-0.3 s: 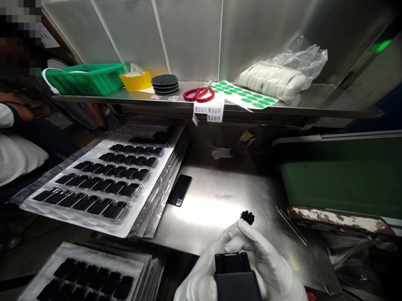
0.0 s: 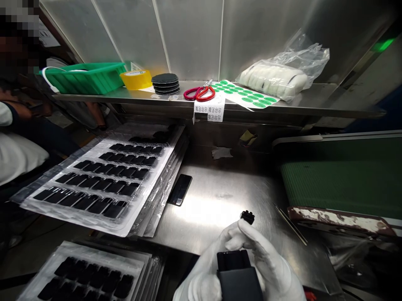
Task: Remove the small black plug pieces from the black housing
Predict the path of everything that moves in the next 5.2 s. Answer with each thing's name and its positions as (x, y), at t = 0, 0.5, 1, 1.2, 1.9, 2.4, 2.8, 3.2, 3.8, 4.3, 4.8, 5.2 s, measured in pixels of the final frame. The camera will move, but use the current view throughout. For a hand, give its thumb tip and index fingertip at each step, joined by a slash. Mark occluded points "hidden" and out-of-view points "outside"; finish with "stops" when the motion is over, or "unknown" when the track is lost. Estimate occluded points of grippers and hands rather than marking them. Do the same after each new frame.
black plastic housing with plugs: (238, 276) (239, 268) (211, 237) (181, 218) (178, 215) stops
black plastic housing with plugs: (247, 217) (247, 217) (247, 217) (247, 217) (225, 244) (228, 263) (224, 263) (222, 259) (225, 253) (221, 252) stops
left hand: (226, 243)/(245, 244) (227, 278)/(238, 229) (212, 245)/(207, 219) (187, 220)/(177, 205) (223, 268)/(214, 216) (228, 261)/(205, 215) unknown
right hand: (242, 289)/(241, 227) (237, 270)/(246, 224) (226, 255)/(225, 229) (248, 230)/(256, 212) (226, 247)/(225, 216) (230, 287)/(228, 222) (232, 287)/(239, 220) (230, 277)/(241, 220) (230, 289)/(240, 219) (218, 288)/(226, 225) (231, 253)/(223, 221) (225, 271)/(233, 221)

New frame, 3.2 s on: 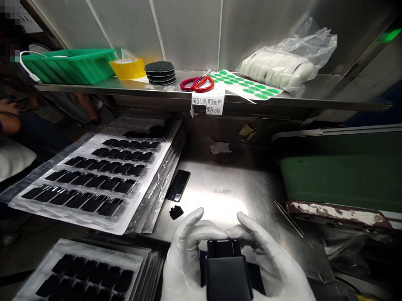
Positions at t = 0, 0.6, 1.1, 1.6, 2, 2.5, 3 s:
black plastic housing with plugs: (227, 269) (230, 262) (224, 258) (223, 258) (222, 257) (216, 260) (217, 250)
left hand: (226, 254)/(202, 212) (224, 251)/(201, 211) (232, 271)/(201, 207) (229, 265)/(199, 217) (235, 271)/(218, 223) (234, 267)/(219, 244) (227, 288)/(212, 212)
right hand: (231, 278)/(243, 219) (232, 291)/(241, 218) (219, 290)/(226, 222) (233, 254)/(223, 218) (225, 270)/(234, 219) (223, 281)/(233, 231) (227, 279)/(241, 240)

